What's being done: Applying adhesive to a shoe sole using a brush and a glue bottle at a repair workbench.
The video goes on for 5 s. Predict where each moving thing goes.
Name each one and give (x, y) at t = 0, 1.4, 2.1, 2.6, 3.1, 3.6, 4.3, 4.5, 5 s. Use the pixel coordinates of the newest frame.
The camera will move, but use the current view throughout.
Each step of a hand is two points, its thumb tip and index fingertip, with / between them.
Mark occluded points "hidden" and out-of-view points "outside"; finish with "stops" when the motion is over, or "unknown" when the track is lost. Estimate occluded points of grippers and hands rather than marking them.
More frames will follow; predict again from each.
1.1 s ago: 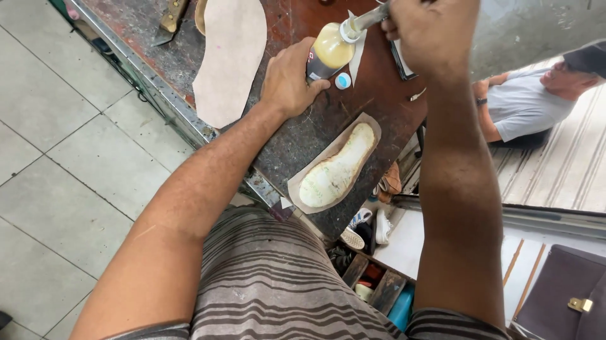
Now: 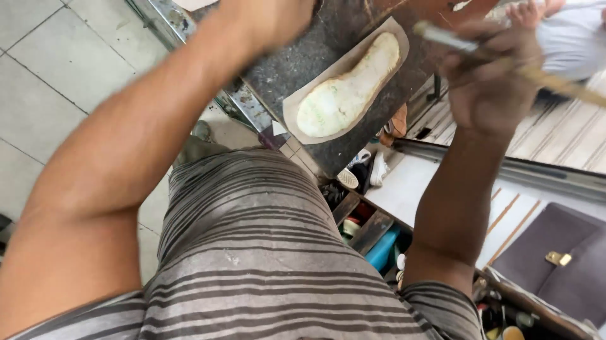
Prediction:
long wooden-handled glue brush: (526, 72) (480, 33) (468, 16) (424, 5) (347, 43) (414, 15) outside (445, 21) (343, 64)
left hand: outside/(293, 23) (376, 159)/(366, 112) (375, 158)/(365, 110) (372, 150)/(367, 109) (359, 121)/(362, 93) (367, 140)/(370, 107) (372, 154)/(366, 108) (370, 148)/(369, 109) (337, 105)/(354, 94)
right hand: (501, 51)/(489, 50) (394, 47)/(412, 42) (381, 47)/(399, 43) (375, 25)/(388, 22) (296, 99)/(312, 98) (361, 34)/(380, 38) (407, 6)/(423, 14) (373, 38)/(396, 35) (294, 133)/(311, 125)

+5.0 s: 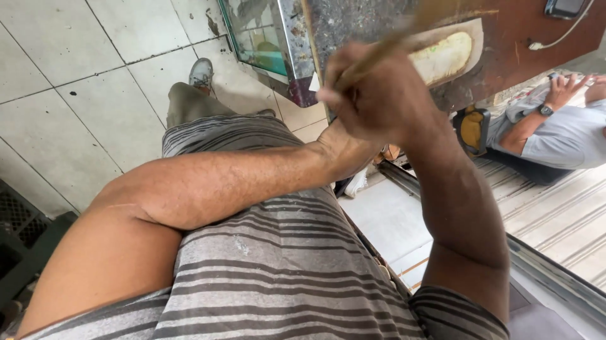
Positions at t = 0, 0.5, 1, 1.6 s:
long wooden-handled glue brush: (402, 36) (486, 79) (532, 84) outside
left hand: (362, 91)/(386, 85) (369, 79)/(396, 67) (376, 143)/(392, 114) (387, 131)/(397, 113)
right hand: (316, 93)/(334, 95) (354, 64)/(369, 74) (457, 45)/(465, 55) outside

